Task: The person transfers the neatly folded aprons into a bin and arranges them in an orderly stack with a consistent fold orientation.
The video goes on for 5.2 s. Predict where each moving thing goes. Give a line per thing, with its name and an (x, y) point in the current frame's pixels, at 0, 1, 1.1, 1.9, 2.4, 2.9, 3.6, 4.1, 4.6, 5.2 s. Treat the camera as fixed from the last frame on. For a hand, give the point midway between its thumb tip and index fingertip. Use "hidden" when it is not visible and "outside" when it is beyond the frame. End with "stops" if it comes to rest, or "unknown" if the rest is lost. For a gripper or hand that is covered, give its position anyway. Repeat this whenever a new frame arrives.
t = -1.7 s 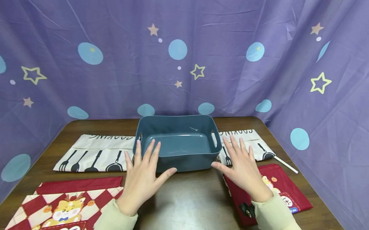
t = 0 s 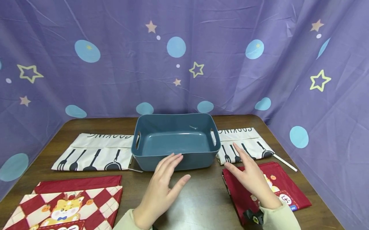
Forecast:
left hand: (182, 166) (191, 171) (193, 172) (202, 175) (207, 174) (213, 178) (216, 184) (217, 185) (216, 185) (218, 189)
right hand: (225, 152) (236, 157) (237, 158) (243, 159) (247, 160) (253, 162) (260, 164) (266, 167) (269, 167) (275, 170)

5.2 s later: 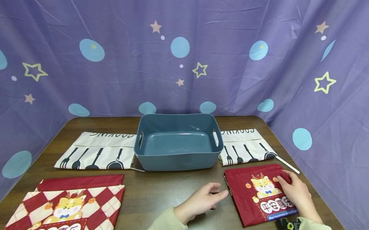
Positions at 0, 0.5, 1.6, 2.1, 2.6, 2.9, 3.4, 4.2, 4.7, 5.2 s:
solid red folded apron with cartoon animal print: (268, 193) (260, 195) (259, 195) (259, 195) (257, 196) (256, 195) (256, 193) (253, 187) (251, 184) (247, 179)
left hand: (220, 190) (220, 190) (222, 196) (225, 204) (225, 202) (224, 201) (225, 199) (221, 191) (219, 189) (214, 182)
right hand: (278, 172) (283, 176) (280, 176) (278, 177) (277, 177) (277, 176) (277, 174) (274, 169) (272, 166) (270, 163)

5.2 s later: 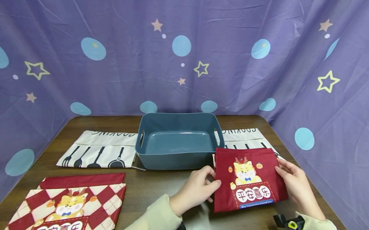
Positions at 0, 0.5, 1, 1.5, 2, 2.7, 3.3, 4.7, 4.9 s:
solid red folded apron with cartoon animal print: (248, 178) (244, 172) (240, 166) (234, 161) (226, 155) (219, 152) (214, 148) (200, 141) (199, 140)
left hand: (215, 182) (211, 171) (205, 162) (196, 157) (188, 152) (179, 148) (174, 145) (160, 139) (158, 138)
right hand: (272, 163) (270, 159) (267, 155) (262, 151) (257, 148) (249, 145) (246, 140) (231, 132) (230, 131)

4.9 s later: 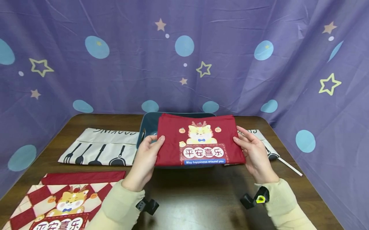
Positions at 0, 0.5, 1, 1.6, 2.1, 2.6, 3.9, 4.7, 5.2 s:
solid red folded apron with cartoon animal print: (199, 140) (197, 136) (195, 133) (191, 131) (187, 130) (186, 128) (184, 131) (182, 145) (182, 145)
left hand: (159, 137) (157, 134) (155, 130) (152, 127) (151, 126) (151, 123) (147, 122) stops
right hand: (231, 131) (228, 128) (225, 126) (221, 123) (217, 122) (215, 121) (214, 119) (214, 120) (211, 119)

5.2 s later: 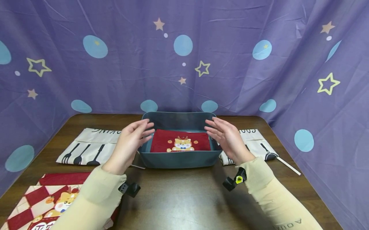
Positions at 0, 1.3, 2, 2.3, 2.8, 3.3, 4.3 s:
left hand: (144, 121) (127, 130) (116, 139) (112, 144) (104, 148) (98, 155) (85, 164)
right hand: (209, 118) (194, 127) (184, 137) (179, 141) (172, 148) (165, 156) (153, 171)

